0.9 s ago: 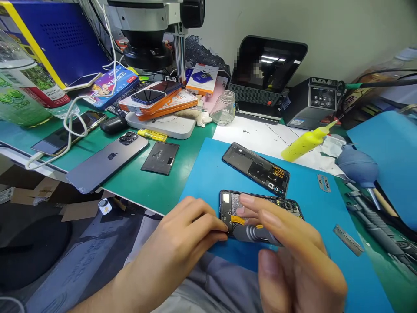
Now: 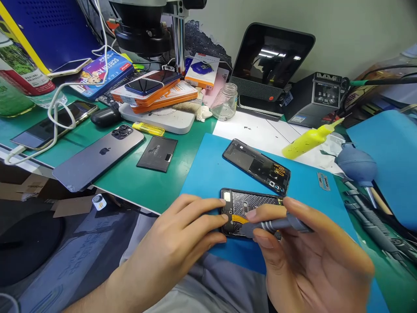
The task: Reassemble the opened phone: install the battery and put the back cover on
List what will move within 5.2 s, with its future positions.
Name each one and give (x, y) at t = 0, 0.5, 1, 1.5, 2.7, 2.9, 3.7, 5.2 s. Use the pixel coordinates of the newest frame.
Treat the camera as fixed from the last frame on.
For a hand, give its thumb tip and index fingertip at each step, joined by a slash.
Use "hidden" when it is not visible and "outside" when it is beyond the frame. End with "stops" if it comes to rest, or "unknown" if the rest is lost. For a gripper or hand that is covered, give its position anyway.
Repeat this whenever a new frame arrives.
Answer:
gray precision screwdriver: (270, 226) (267, 228) (260, 236) (263, 233) (299, 208) (305, 211) (306, 211) (285, 227)
left hand: (220, 232)/(228, 223) (220, 232)/(230, 222) (215, 237)/(223, 232) (221, 232)/(226, 220) (225, 237)/(231, 229) (227, 237)/(231, 232) (230, 251)/(225, 247) (223, 234)/(227, 223)
right hand: (255, 223)/(279, 197) (254, 224)/(268, 201) (250, 244)/(261, 221) (246, 229)/(278, 211) (272, 209)/(328, 176) (279, 211)/(345, 181) (283, 209)/(336, 179) (257, 218)/(268, 196)

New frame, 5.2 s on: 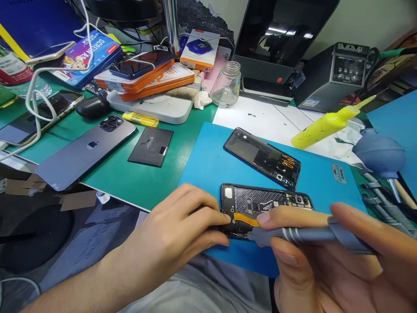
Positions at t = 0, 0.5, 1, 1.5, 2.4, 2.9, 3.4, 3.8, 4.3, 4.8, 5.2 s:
gray precision screwdriver: (303, 236) (291, 232) (280, 229) (278, 213) (288, 205) (271, 227) (279, 217) (286, 209) (294, 225) (279, 212) (280, 214)
left hand: (224, 234)/(228, 222) (225, 233)/(225, 225) (226, 236)/(226, 228) (227, 231)/(227, 227) (222, 231)/(235, 233) (220, 233)/(230, 235) (216, 217)/(229, 214) (223, 219)/(232, 213) (219, 219)/(232, 219) (215, 223)/(230, 222) (215, 224)/(230, 224)

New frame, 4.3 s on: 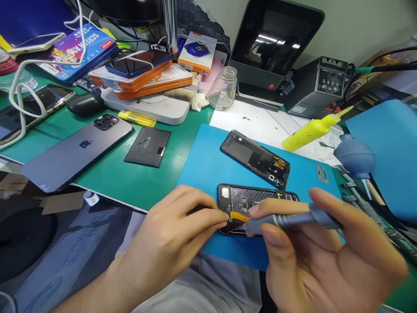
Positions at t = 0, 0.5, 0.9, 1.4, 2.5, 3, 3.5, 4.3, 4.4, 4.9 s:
gray precision screwdriver: (287, 221) (273, 209) (275, 211) (304, 247) (284, 230) (282, 227) (278, 225) stops
left hand: (217, 218)/(229, 217) (213, 221)/(227, 220) (213, 223)/(227, 222) (219, 234)/(220, 234) (214, 229)/(226, 231) (216, 230)/(226, 231) (216, 227)/(227, 230) (215, 228)/(231, 227) stops
right hand: (256, 217)/(310, 182) (253, 212)/(292, 175) (251, 210)/(286, 169) (268, 232)/(307, 214) (276, 221)/(308, 207) (279, 218)/(303, 205) (273, 215)/(297, 202) (276, 214)/(298, 204) (276, 214)/(296, 204) (281, 214)/(297, 203)

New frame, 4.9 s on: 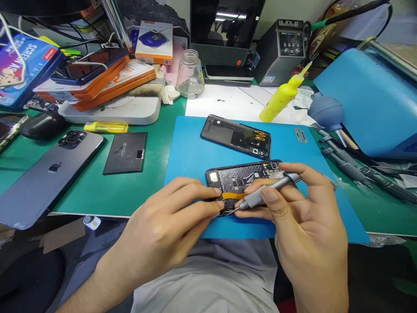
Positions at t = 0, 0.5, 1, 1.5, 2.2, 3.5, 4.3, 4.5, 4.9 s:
gray precision screwdriver: (267, 190) (269, 191) (271, 191) (289, 193) (302, 198) (313, 177) (313, 177) (313, 177) hidden
opened phone with orange flex cable: (246, 185) (246, 185) (246, 185) (264, 188) (271, 190) (261, 186) (252, 185) (251, 185) (248, 186)
left hand: (210, 212)/(224, 207) (208, 212)/(225, 212) (208, 210)/(224, 214) (230, 236)/(234, 214) (240, 242)/(239, 222) (208, 205)/(220, 201) (209, 212)/(220, 202) (209, 212)/(220, 202) (206, 212)/(223, 207)
right hand: (265, 180)/(279, 166) (271, 182)/(282, 167) (275, 182)/(279, 166) (302, 184)/(303, 170) (317, 191)/(324, 176) (243, 213)/(235, 208) (235, 207)/(235, 218) (234, 207)/(237, 219) (235, 163)/(238, 170)

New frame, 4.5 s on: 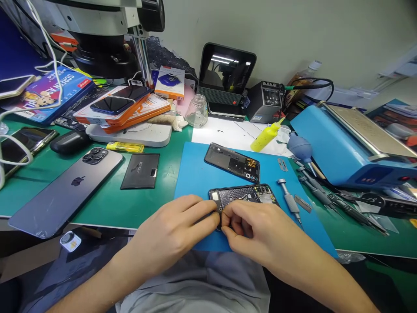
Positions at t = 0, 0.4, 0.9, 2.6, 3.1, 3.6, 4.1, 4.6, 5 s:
gray precision screwdriver: (289, 200) hidden hidden hidden hidden (283, 176) (267, 172) (259, 175) (272, 184)
left hand: (213, 226)/(220, 218) (211, 226)/(223, 223) (216, 238)/(224, 226) (217, 227)/(219, 226) (214, 231)/(222, 225) (215, 224)/(224, 224) (211, 222)/(223, 222) (213, 221)/(225, 224) (216, 221)/(220, 226)
right hand: (231, 224)/(233, 234) (232, 186)/(234, 192) (231, 176)/(226, 179) unknown

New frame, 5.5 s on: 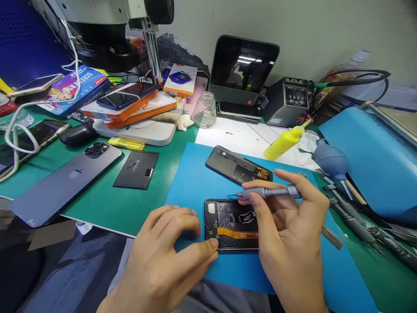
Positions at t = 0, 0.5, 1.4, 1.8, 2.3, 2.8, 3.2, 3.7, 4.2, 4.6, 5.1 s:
gray precision screwdriver: (267, 193) (271, 193) (283, 195) (268, 193) (274, 193) (267, 194) (294, 200) (289, 201) (308, 219) (303, 217) (299, 216)
left hand: (206, 240)/(215, 244) (207, 240)/(217, 242) (228, 246)/(223, 225) (207, 239)/(216, 241) (208, 238)/(217, 241) (207, 198)/(213, 201) (214, 184)/(218, 187) (224, 191)/(224, 198) (234, 197)/(228, 206) (232, 198)/(228, 207) (231, 201)/(227, 208)
right hand: (253, 193)/(275, 170) (257, 190)/(279, 173) (266, 190)/(294, 172) (257, 188)/(273, 168) (263, 187)/(282, 173) (259, 193)/(272, 173) (276, 195)/(300, 178) (274, 196)/(299, 177) (281, 217)/(322, 195) (277, 216)/(315, 192) (274, 213)/(309, 191)

